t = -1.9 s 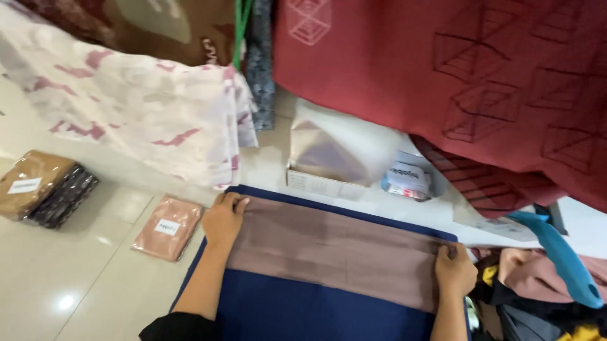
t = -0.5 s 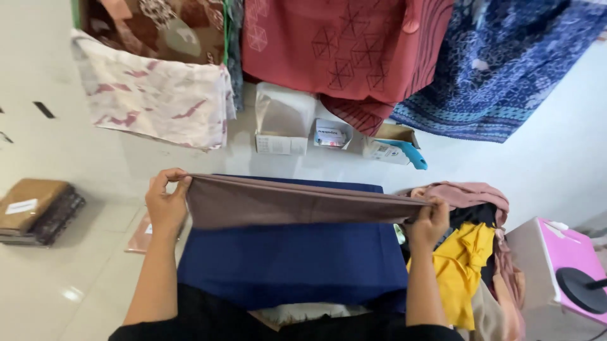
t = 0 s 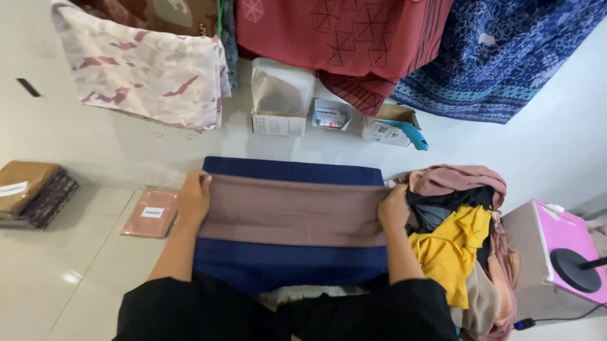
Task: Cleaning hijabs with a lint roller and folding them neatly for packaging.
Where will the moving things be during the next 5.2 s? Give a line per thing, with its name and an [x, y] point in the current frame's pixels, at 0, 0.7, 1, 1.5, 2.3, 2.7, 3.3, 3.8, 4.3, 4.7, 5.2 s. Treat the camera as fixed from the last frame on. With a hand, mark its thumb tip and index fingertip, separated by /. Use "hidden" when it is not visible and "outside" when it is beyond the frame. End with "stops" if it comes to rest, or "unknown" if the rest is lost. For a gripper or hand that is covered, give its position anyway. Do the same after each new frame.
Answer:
blue lint roller: [405, 129] [405, 129] [405, 129] [405, 129] [315, 190] [284, 213] [384, 209] [314, 203] stops
left hand: [209, 176]/[205, 177] [283, 198]/[284, 187] [254, 201]/[252, 189] [239, 206]/[229, 187] [238, 197]/[231, 185] [239, 200]/[232, 187] [241, 205]/[232, 188] [236, 204]/[227, 187] [232, 208]/[222, 192] stops
right hand: [395, 198]/[401, 186] [301, 193]/[301, 181] [328, 206]/[333, 190] [404, 178]/[403, 188] [341, 193]/[341, 184] [300, 215]/[287, 205] [407, 215]/[388, 201] [347, 197]/[353, 191] [389, 196]/[390, 198] [380, 188]/[381, 191] [401, 191]/[398, 191]

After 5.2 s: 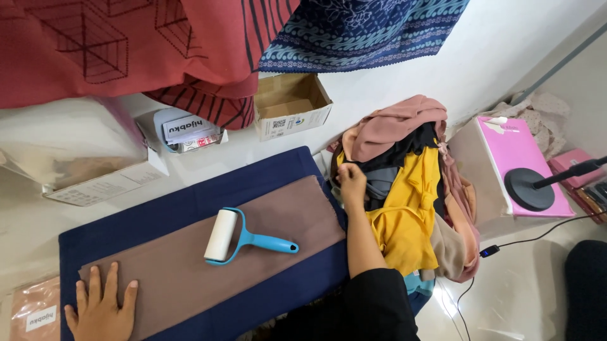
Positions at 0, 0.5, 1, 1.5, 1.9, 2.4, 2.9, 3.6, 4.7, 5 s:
blue lint roller: [239, 238] [239, 238] [239, 238] [239, 238] [239, 238] [239, 238] [239, 235] [223, 254] [237, 211] [322, 184]
left hand: [135, 284]/[110, 269] [135, 284]/[110, 271] [137, 284]/[112, 270] [138, 283]/[112, 269] [137, 282]/[113, 264] [140, 279]/[116, 264] [138, 282]/[115, 265] [129, 286]/[113, 267] [140, 271]/[129, 248] [142, 271]/[132, 250]
right hand: [342, 168]/[338, 169] [324, 182]/[325, 183] [328, 182]/[334, 179] [352, 193]/[353, 189] [357, 224]/[360, 210] [367, 221]/[373, 209] [245, 261]/[249, 228] [238, 260]/[209, 246] [249, 215]/[224, 201] [331, 186]/[310, 172]

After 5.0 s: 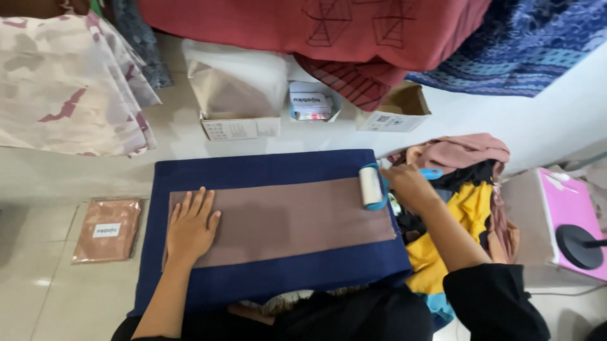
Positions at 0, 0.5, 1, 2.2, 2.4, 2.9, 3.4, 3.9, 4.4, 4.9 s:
mauve-brown hijab: [280, 221] [280, 221] [280, 221] [280, 222] [281, 222] [279, 219] [326, 220] [326, 207] [335, 210] [347, 212]
blue lint roller: [381, 185] [261, 243] [376, 225] [409, 87] [411, 92] [417, 114] stops
left hand: [218, 213]/[211, 194] [218, 214]/[211, 194] [219, 212]/[212, 192] [179, 218]/[166, 223] [182, 227]/[169, 197] [189, 227]/[179, 193] [266, 220]/[253, 166] [384, 211]/[365, 171] [392, 202]/[386, 184] [347, 211]/[345, 194]
right hand: [393, 187]/[378, 169] [272, 246]/[263, 223] [385, 233]/[376, 213] [422, 94]/[423, 114] [421, 97]/[424, 109] [319, 181]/[319, 162] [273, 223]/[275, 196] [419, 203]/[399, 188] [411, 210]/[397, 198] [388, 216]/[408, 193]

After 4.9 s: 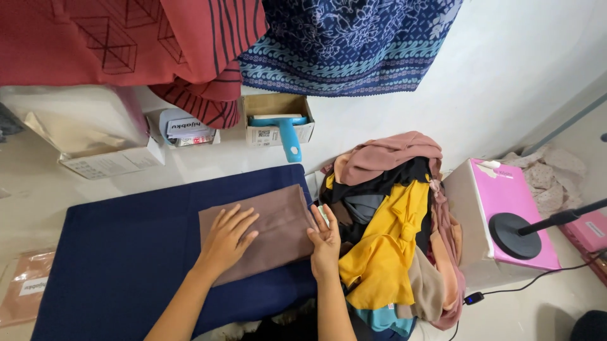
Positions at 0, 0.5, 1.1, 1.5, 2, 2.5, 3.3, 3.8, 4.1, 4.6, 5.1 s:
left hand: [257, 232]/[258, 215] [257, 240]/[250, 216] [261, 245]/[250, 218] [221, 214]/[219, 210] [223, 211]/[217, 209] [225, 226]/[221, 209] [218, 216]/[208, 201] [251, 238]/[241, 215] [252, 240]/[235, 215] [229, 274]/[205, 262] [226, 279]/[214, 270]
right hand: [307, 231]/[326, 205] [318, 233]/[330, 211] [276, 228]/[291, 203] [274, 223]/[295, 201] [275, 222]/[295, 200] [275, 222]/[295, 201] [276, 222]/[295, 201] [269, 219]/[276, 197] [272, 217]/[297, 194] [267, 215]/[275, 187] [222, 225]/[218, 215]

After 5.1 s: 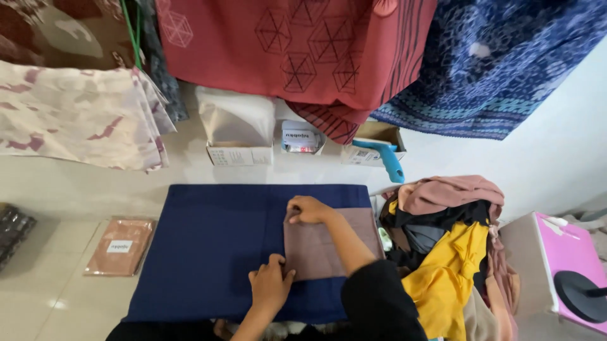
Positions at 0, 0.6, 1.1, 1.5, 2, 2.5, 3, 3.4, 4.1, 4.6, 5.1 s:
mauve-brown hijab: [327, 244] [327, 255] [299, 198] [291, 243] [288, 237] stops
blue lint roller: [385, 152] [385, 152] [385, 152] [385, 152] [385, 152] [385, 152] [390, 142] [326, 265] [306, 192] [299, 257] [281, 191]
left hand: [291, 272]/[281, 261] [287, 195]/[280, 192] [260, 230]/[265, 225] [258, 298]/[268, 287] [297, 265]/[284, 238] [303, 273]/[283, 239] [283, 267]/[280, 249] [300, 315]/[316, 290] [303, 317]/[316, 293] [302, 317]/[311, 293] [299, 308]/[313, 289]
right hand: [294, 223]/[292, 213] [378, 197]/[382, 176] [348, 219]/[341, 219] [340, 288]/[328, 282] [290, 224]/[305, 202] [372, 188]/[368, 186] [400, 159]/[405, 137] [342, 302]/[347, 275] [317, 210]/[320, 195] [311, 290]/[312, 264] [287, 208]/[290, 193]

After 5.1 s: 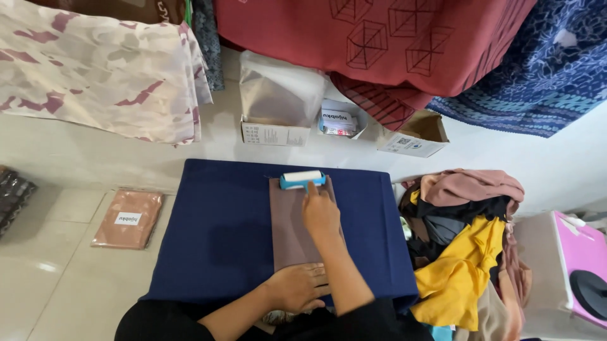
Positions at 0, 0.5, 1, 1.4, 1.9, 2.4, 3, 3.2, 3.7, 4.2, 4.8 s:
blue lint roller: [304, 181] [306, 235] [284, 180] [311, 261] [357, 289] [352, 278] [335, 198] [336, 181] [443, 144] [433, 143] [431, 145]
left hand: [324, 303]/[336, 283] [302, 297]/[315, 270] [302, 292]/[313, 266] [273, 219]/[281, 206] [296, 229]/[289, 207] [306, 245]/[296, 222] [311, 250]/[295, 225] [316, 254]/[294, 224] [315, 259]/[294, 226] [314, 257]/[295, 227] [277, 272]/[283, 239]
right hand: [308, 198]/[312, 183] [320, 263]/[318, 237] [294, 198]/[296, 181] [340, 270]/[327, 255] [386, 310]/[370, 288] [369, 312]/[369, 288] [339, 220]/[345, 204] [348, 200]/[353, 184] [459, 180]/[467, 161] [450, 163]/[457, 143] [354, 243]/[330, 224]

